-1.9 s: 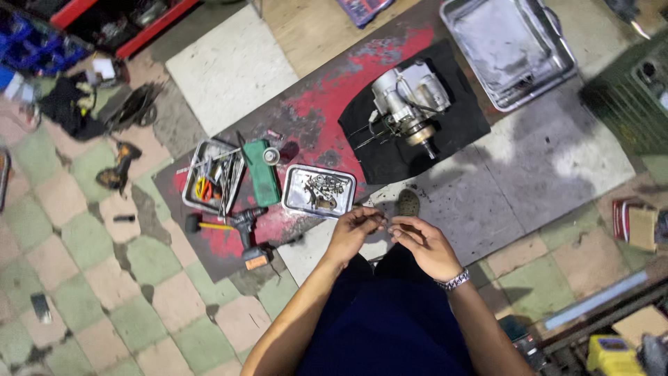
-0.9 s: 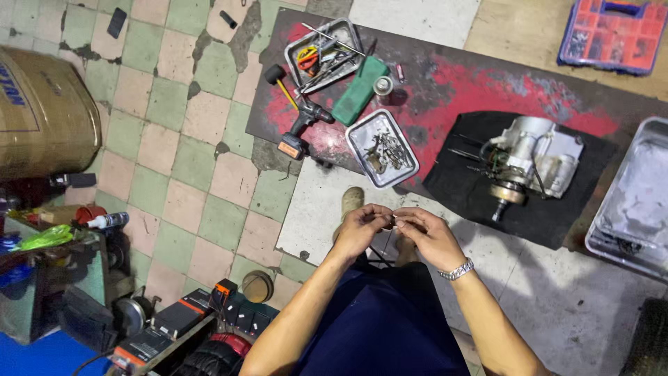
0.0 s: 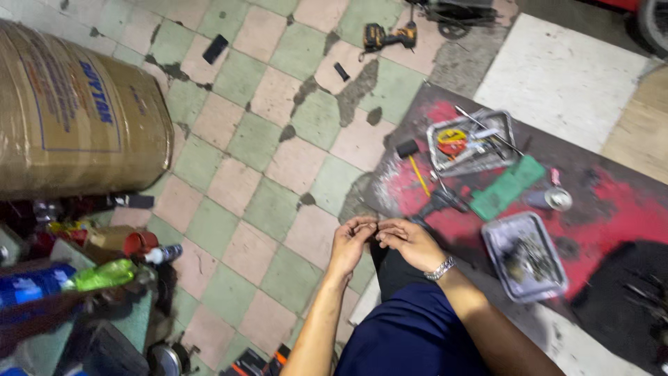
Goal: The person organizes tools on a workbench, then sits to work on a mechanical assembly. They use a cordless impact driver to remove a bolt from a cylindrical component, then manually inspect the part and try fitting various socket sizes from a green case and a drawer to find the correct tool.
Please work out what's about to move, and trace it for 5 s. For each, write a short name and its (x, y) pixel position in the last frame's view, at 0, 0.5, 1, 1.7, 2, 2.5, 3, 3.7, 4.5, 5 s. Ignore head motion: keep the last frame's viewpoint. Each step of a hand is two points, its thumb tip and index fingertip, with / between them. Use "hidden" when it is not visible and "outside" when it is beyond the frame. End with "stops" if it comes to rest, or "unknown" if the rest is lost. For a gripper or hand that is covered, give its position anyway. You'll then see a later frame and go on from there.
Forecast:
orange and black impact driver: (390, 38) (390, 38) (390, 38) (409, 53) (407, 80) (370, 177) (412, 253) (480, 240) (478, 234) (478, 234)
rubber mallet with yellow handle: (413, 162) (413, 162) (413, 162) (413, 162) (413, 162) (413, 162) (413, 162) (413, 162) (446, 164) (458, 194)
small metal nut: (376, 230) (330, 75) hidden hidden hidden hidden hidden hidden hidden hidden
long screwdriver bit: (411, 15) (411, 15) (411, 15) (425, 35) (428, 69) (402, 118) (440, 95) (383, 183) hidden hidden
left hand: (371, 225)/(375, 221) (325, 74)/(330, 75) (393, 57)/(391, 60) (395, 49)/(403, 49) (398, 48)/(399, 48) (401, 116)/(417, 127) (460, 98)/(447, 92) (405, 172)/(402, 178) (440, 170)/(439, 168) (449, 177)/(447, 169)
right hand: (386, 238)/(379, 227) (338, 73)/(335, 70) (400, 24)/(399, 28) (398, 48)/(408, 58) (405, 63)/(408, 69) (360, 164)/(370, 168) (413, 234)/(425, 239) (472, 228)/(481, 231) (436, 181)/(434, 177) (459, 198)/(463, 197)

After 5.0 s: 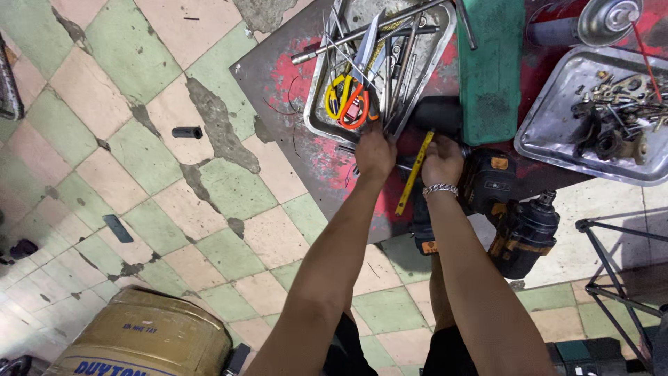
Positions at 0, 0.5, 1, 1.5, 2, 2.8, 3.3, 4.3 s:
rubber mallet with yellow handle: (426, 144) (406, 154) stops
bunch of T-handle socket wrenches: (402, 78) (404, 125) (465, 131) (471, 137) (447, 140) (439, 163) (437, 187) (283, 272)
scissors with orange and yellow handles: (352, 92) (352, 92) (352, 92) (352, 92) (352, 92) (352, 92) (343, 94) (249, 237)
left hand: (390, 136)/(378, 125) (389, 174)/(386, 160) (374, 113)/(372, 95) (317, 66)/(304, 30) (295, 74)/(290, 71) (336, 155)/(328, 150) (338, 111)/(334, 113) (220, 223)/(228, 198)
right hand: (433, 142)/(436, 134) (402, 110)/(389, 111) (469, 99)/(449, 119) (485, 92)/(460, 130) (450, 116)/(424, 139) (450, 141)/(424, 166) (442, 163)/(422, 191) (283, 231)/(279, 244)

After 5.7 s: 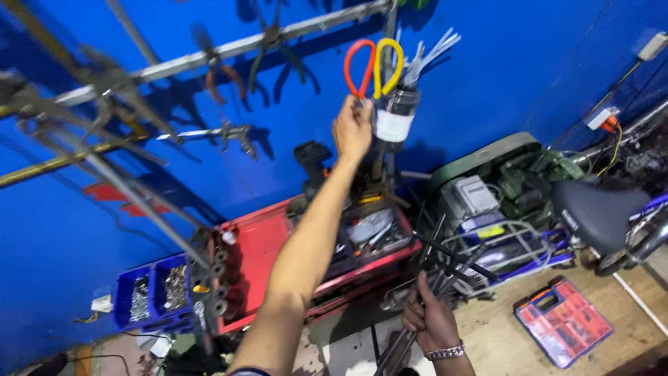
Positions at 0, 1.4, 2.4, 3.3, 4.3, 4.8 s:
bunch of T-handle socket wrenches: (430, 298) (443, 302) outside outside outside outside
left hand: (370, 101)/(363, 103) (437, 227)/(428, 231) outside outside outside outside
right hand: (426, 274)/(414, 299) (536, 331)/(501, 318) outside outside outside outside

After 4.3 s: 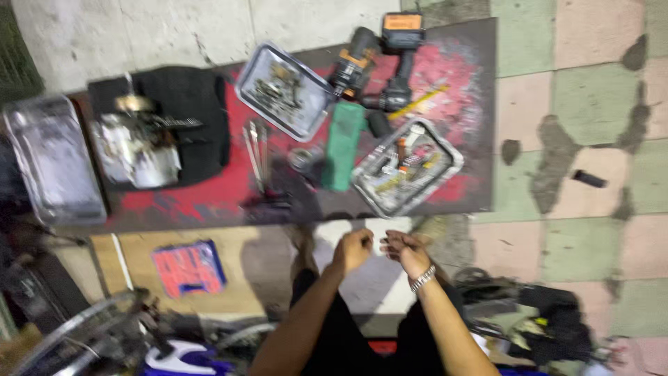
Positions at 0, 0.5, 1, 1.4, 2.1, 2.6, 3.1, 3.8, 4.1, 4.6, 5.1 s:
orange and black impact driver: (354, 63) (354, 63) (354, 63) (354, 63) (361, 58) (283, 15) (166, 67) (163, 23) outside (45, 89) (55, 94)
small metal nut: (382, 242) (541, 204) outside outside hidden hidden hidden hidden hidden hidden hidden
black folding chair: outside outside outside outside outside outside outside (138, 3) stops
left hand: (370, 245)/(371, 241) (525, 206)/(522, 200) outside outside (337, 48)/(382, 80) outside/(269, 12) (131, 45)/(149, 74) (148, 10)/(173, 30) outside (97, 22)/(113, 38) (126, 65)/(143, 71)
right hand: (392, 242)/(385, 236) (575, 192)/(558, 182) outside outside outside outside outside outside/(163, 14) outside/(130, 5) (76, 88)/(67, 90) (85, 94)/(81, 99)

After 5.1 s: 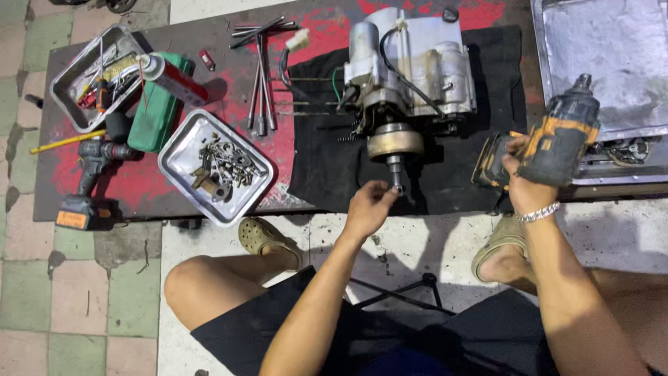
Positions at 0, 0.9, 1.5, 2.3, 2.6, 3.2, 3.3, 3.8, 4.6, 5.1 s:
orange and black impact driver: (543, 146) (562, 142) (562, 142) (562, 142) (562, 142) (562, 142) (562, 142) (562, 142) (562, 142) (533, 158)
cylindrical steel flywheel puller: (396, 174) (401, 169) (397, 172) (399, 173) (399, 173) (387, 176) (381, 177) (331, 179) (331, 163) (331, 163)
left hand: (395, 189)/(386, 186) (409, 149)/(407, 159) (387, 165)/(395, 164) (390, 167)/(405, 173) (388, 165)/(408, 170) (374, 177)/(397, 184) (367, 181)/(389, 191) (330, 186)/(337, 192) (361, 174)/(359, 174) (399, 204)/(396, 207)
right hand: (504, 160)/(510, 148) (411, 143)/(407, 144) (410, 144)/(405, 149) (411, 143)/(405, 147) (411, 144)/(405, 146) (411, 144)/(406, 149) (411, 144)/(406, 150) (428, 151)/(429, 152) (468, 183)/(476, 188) (506, 145)/(514, 140)

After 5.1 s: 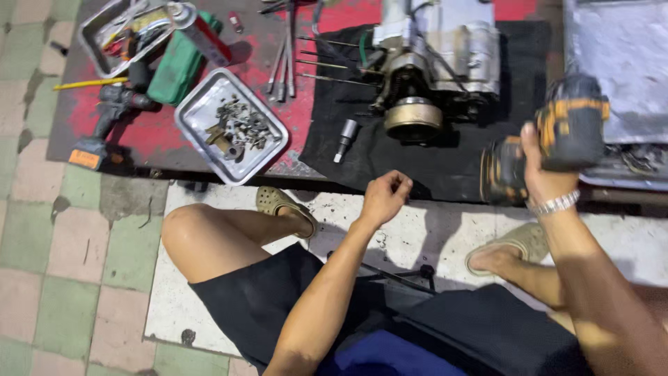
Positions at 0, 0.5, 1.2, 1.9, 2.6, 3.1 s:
orange and black impact driver: (551, 141) (403, 162) (347, 187) (555, 218) (640, 215) (395, 153)
green plastic socket case: (183, 61) (183, 61) (180, 55) (317, 169) (469, 210) (314, 174)
left hand: (410, 179)/(406, 183) (302, 141)/(305, 140) (192, 68)/(149, 38) (303, 213)/(285, 144) (488, 241)/(440, 190) (334, 185)/(286, 171)
right hand: (525, 128)/(534, 125) (381, 173)/(378, 166) (325, 182)/(331, 183) (511, 207)/(518, 192) (598, 200)/(612, 191) (373, 156)/(382, 144)

